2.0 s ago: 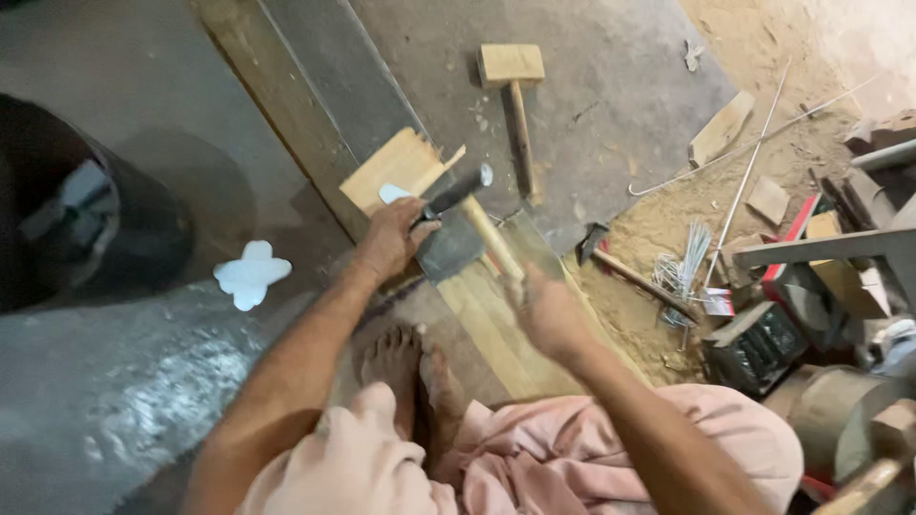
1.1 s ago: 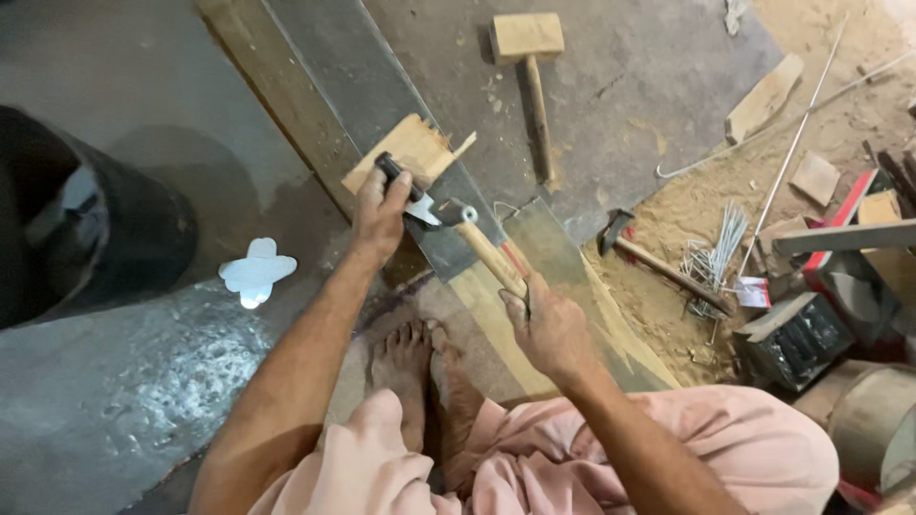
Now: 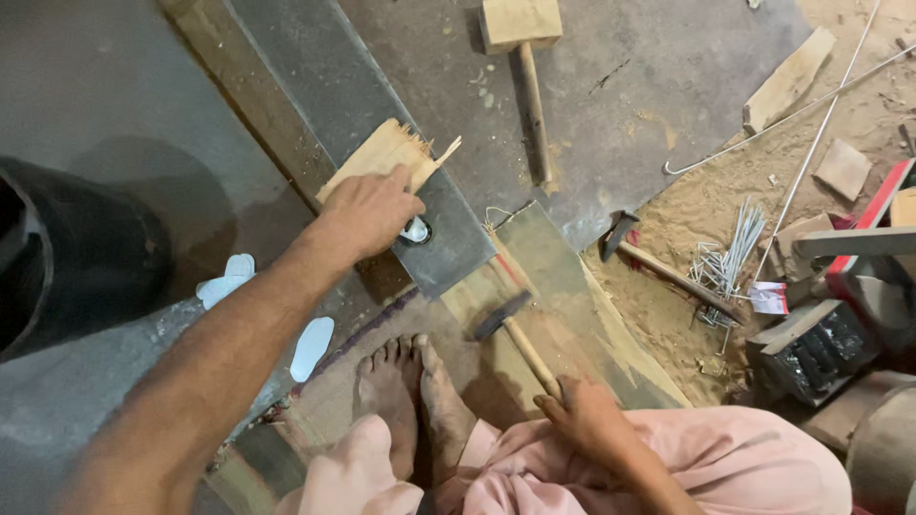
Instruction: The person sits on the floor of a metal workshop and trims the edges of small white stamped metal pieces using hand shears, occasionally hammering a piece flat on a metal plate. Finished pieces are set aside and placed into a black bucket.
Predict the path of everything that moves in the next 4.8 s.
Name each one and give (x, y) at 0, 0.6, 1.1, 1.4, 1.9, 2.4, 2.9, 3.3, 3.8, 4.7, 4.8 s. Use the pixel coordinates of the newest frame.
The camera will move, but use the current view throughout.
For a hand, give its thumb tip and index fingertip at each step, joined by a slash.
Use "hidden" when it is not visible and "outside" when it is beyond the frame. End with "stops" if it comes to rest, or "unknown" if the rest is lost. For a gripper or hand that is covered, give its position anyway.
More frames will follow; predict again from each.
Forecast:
steel hammer with light wooden handle: (527, 351) (501, 376) (501, 376) (501, 376) (501, 376) (501, 376) (501, 376) (501, 376) (505, 374) (545, 215) (694, 209)
dark steel punch: (352, 191) (322, 194) (364, 240) (388, 253) (354, 231) (284, 209) (382, 198) (393, 209) (424, 224) (428, 198) (433, 205)
white oval metal piece: (412, 226) (376, 193) (409, 225) (402, 228) (398, 220) (411, 227) (421, 238) (425, 242) (394, 209) (409, 207) (398, 197)
left hand: (399, 222)/(413, 214) (370, 187)/(355, 192) (402, 224)/(396, 231) (402, 235)/(391, 232) (389, 217)/(380, 224) (309, 182)/(302, 191) (401, 208)/(395, 183) (410, 220)/(408, 197) (437, 234)/(438, 219) (445, 216)/(444, 201) (446, 219)/(442, 201)
right hand: (541, 399)/(559, 399) (419, 262)/(420, 215) (428, 260)/(436, 220) (465, 230)/(465, 211) (421, 218)/(423, 210) (429, 222)/(431, 219) (431, 225)/(433, 217) (437, 223)/(436, 216) (492, 398)/(515, 395) (584, 289)/(596, 294) (648, 304)/(637, 316)

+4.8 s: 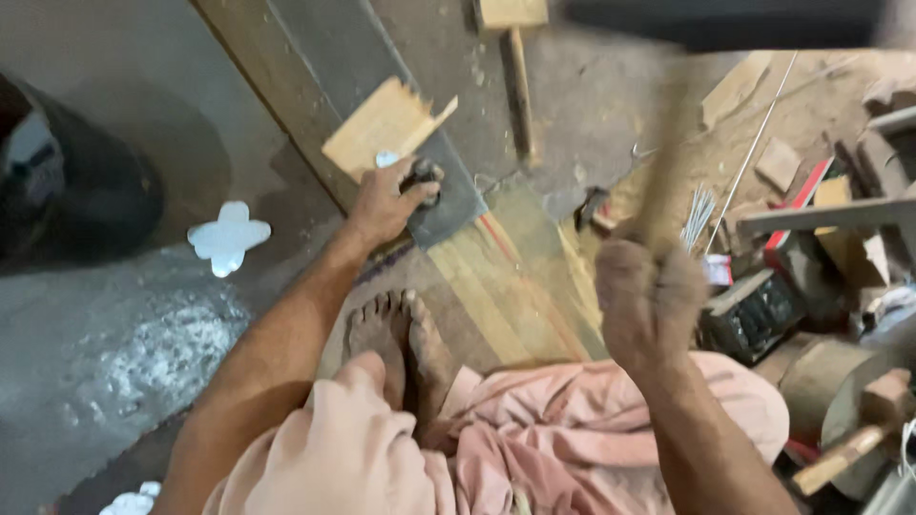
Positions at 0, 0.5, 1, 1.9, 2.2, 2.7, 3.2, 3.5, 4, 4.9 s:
steel hammer with light wooden handle: (668, 143) (770, 164) (720, 273) (493, 241) (486, 248) (487, 237) (666, 178) (546, 221) (519, 328) (516, 317)
dark steel punch: (424, 173) (422, 178) (423, 185) (389, 159) (389, 162) (388, 168) (390, 181) (290, 246) (125, 352) (269, 311)
white oval metal piece: (391, 163) (392, 165) (397, 164) (416, 187) (416, 188) (420, 186) (418, 182) (428, 170) (172, 334) (174, 319)
left hand: (436, 186)/(433, 170) (435, 191)/(432, 177) (432, 194)/(431, 179) (394, 148)/(405, 147) (394, 152)/(404, 149) (392, 162)/(403, 158) (389, 212)/(403, 196) (398, 194)/(407, 182) (155, 337)/(143, 332) (321, 313)/(294, 295)
right hand: (621, 253)/(611, 269) (627, 275)/(607, 280) (596, 267)/(580, 287) (498, 279)/(523, 275) (496, 279)/(515, 268) (499, 276)/(522, 276) (571, 191)/(581, 183) (502, 243)/(504, 242) (531, 340)/(545, 326) (512, 323)/(513, 315)

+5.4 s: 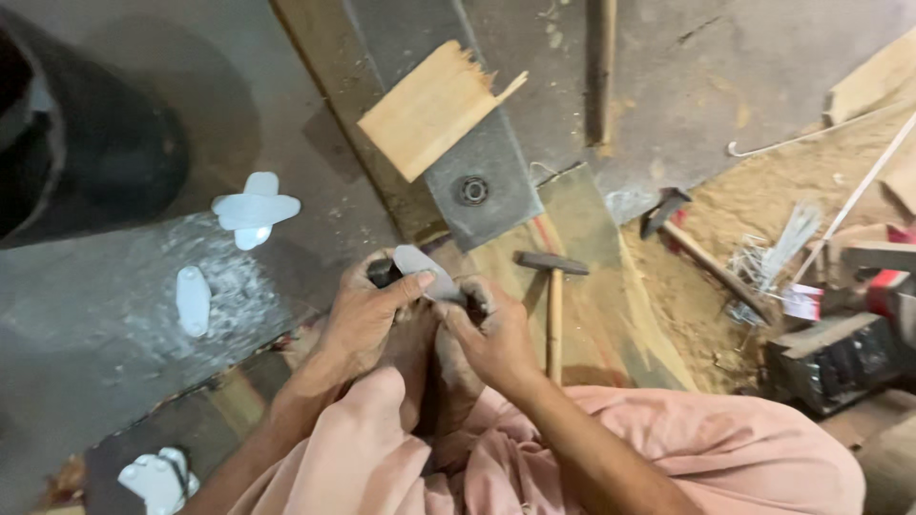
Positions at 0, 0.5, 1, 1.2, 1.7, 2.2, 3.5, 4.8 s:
steel hammer with light wooden handle: (555, 329) (555, 329) (555, 329) (555, 329) (555, 329) (555, 329) (555, 329) (580, 293)
dark steel punch: (381, 270) (415, 290) (408, 317) (405, 311) hidden hidden (454, 161) (471, 158)
white oval metal piece: (426, 273) (434, 312) (445, 339) (439, 333) (462, 170) (470, 179) (468, 188) (429, 158)
left hand: (423, 278)/(419, 271) (430, 289)/(446, 291) (439, 324)/(450, 323) (436, 323)/(444, 315) (439, 179)/(453, 165) (452, 171)/(459, 168) (465, 161)/(464, 141) (485, 175)/(483, 157)
right hand: (445, 313)/(457, 291) (437, 368)/(457, 319) (442, 399)/(460, 338) (434, 393)/(452, 326) (472, 212)/(483, 168) (499, 194)/(489, 175) (477, 189)/(491, 186) (569, 336)/(583, 338)

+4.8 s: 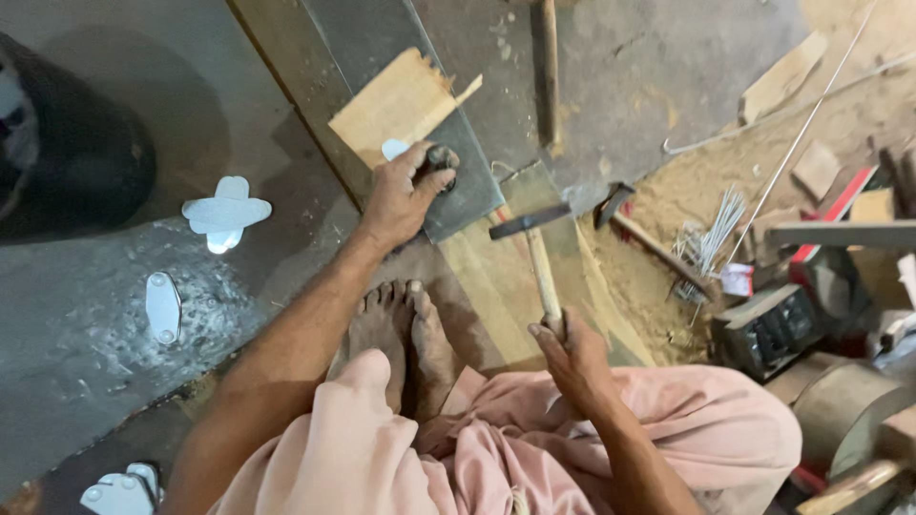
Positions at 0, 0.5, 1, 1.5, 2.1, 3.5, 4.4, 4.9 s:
steel hammer with light wooden handle: (544, 275) (513, 231) (514, 224) (523, 229) (564, 184) (521, 295) (535, 288) (535, 288)
dark steel punch: (437, 160) (440, 179) (445, 174) (440, 174) (422, 149) (426, 168) (397, 248) (360, 180)
white oval metal piece: (399, 152) (409, 153) (409, 152) (405, 155) (419, 165) (429, 184) (420, 217) (404, 176)
left hand: (451, 175)/(447, 159) (457, 181)/(454, 160) (456, 178)/(452, 161) (452, 178)/(452, 161) (442, 162)/(440, 151) (428, 172)/(430, 164) (416, 230)/(413, 223) (399, 180)/(394, 177)
right hand: (537, 325)/(551, 327) (544, 265)/(562, 275) (544, 267)/(562, 268) (570, 268)/(582, 267) (580, 268)/(586, 275) (523, 347)/(537, 359) (455, 264)/(474, 221) (427, 179)/(426, 174)

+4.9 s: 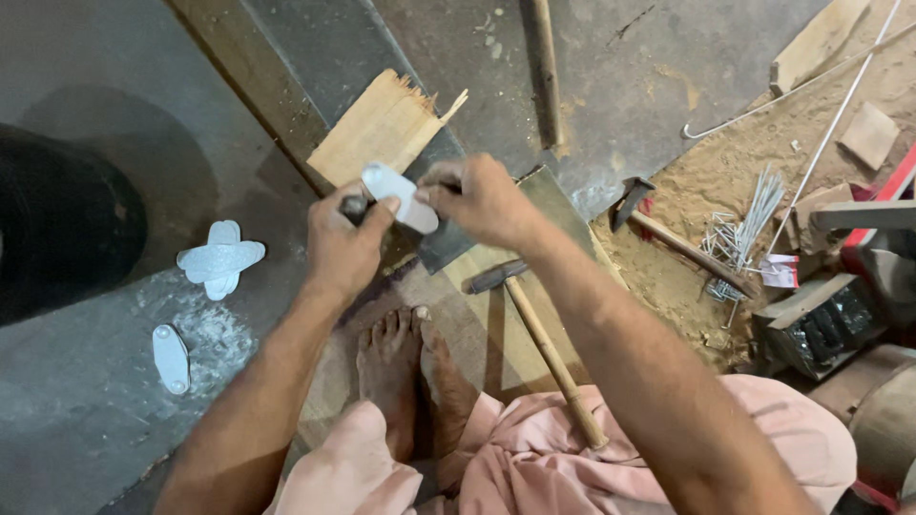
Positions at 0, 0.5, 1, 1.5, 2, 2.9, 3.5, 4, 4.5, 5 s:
steel hammer with light wooden handle: (541, 340) (541, 340) (541, 340) (541, 340) (542, 331) hidden (733, 277) outside hidden (796, 405)
dark steel punch: (353, 207) (292, 160) (385, 163) (389, 173) (423, 186) (412, 162) (436, 181) (429, 173) (432, 182) (429, 190)
white oval metal piece: (399, 197) (404, 192) (421, 204) (423, 204) (386, 175) (424, 201) (391, 169) stops
left hand: (394, 203)/(389, 199) (299, 154)/(305, 142) (387, 170)/(391, 155) (405, 182)/(402, 162) (434, 202)/(436, 184) (429, 171)/(430, 161) (445, 196)/(439, 176) (441, 186)/(437, 168) (441, 193)/(437, 175) (441, 202)/(431, 182)
right hand: (423, 198)/(423, 192) (420, 189)/(421, 181) (433, 181)/(424, 172) (436, 173)/(430, 168) (544, 366)/(563, 356) (601, 206)/(599, 203) (641, 288)/(622, 288) (702, 318)/(662, 304) (623, 318)/(617, 304) (583, 287)/(585, 291)

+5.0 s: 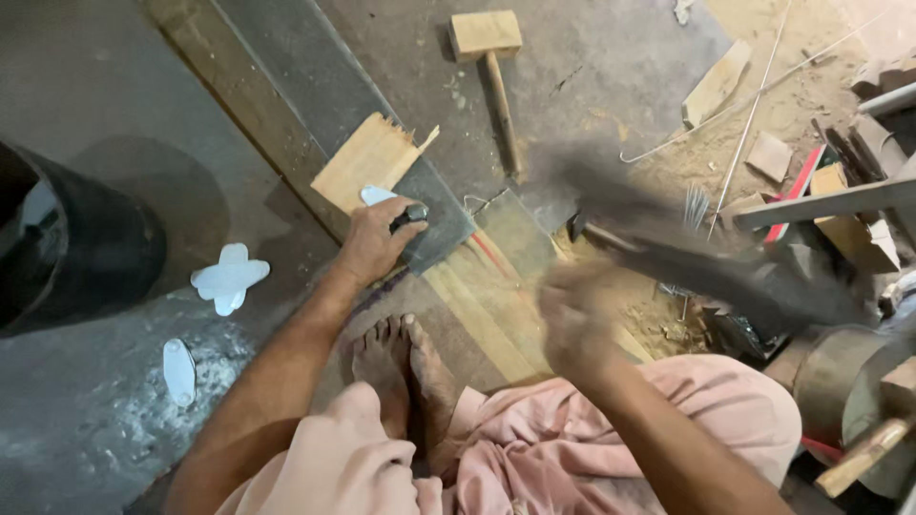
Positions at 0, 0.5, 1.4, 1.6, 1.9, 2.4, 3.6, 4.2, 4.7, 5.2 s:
steel hammer with light wooden handle: (658, 272) (474, 236) (482, 277) (496, 327) (490, 330) (484, 319) stops
dark steel punch: (412, 216) (369, 185) (377, 204) (334, 238) (272, 288) (170, 369) (244, 288) (373, 310) (397, 349) (389, 336)
white oval metal piece: (381, 197) (404, 216) (410, 219) (401, 209) (398, 199) (190, 366) (168, 377) stops
white oval metal piece: (230, 276) (230, 276) (230, 276) (230, 276) (230, 276) (230, 276) (254, 280) (407, 290) (410, 333) (416, 338)
left hand: (423, 225)/(414, 210) (378, 179)/(385, 175) (401, 205)/(396, 201) (399, 234)/(404, 220) (382, 231)/(389, 209) (182, 377)/(180, 361) (262, 298)/(244, 279) (396, 300)/(403, 296) (399, 331)/(415, 333) (407, 334)/(417, 336)
right hand: (546, 278)/(549, 284) (497, 287)/(519, 284) (512, 335)/(525, 349) (527, 369)/(542, 379) (529, 360)/(539, 361) (533, 355)/(539, 356) (525, 356)/(532, 358) (425, 330)/(429, 313) (418, 407)/(427, 335) (425, 416)/(429, 336)

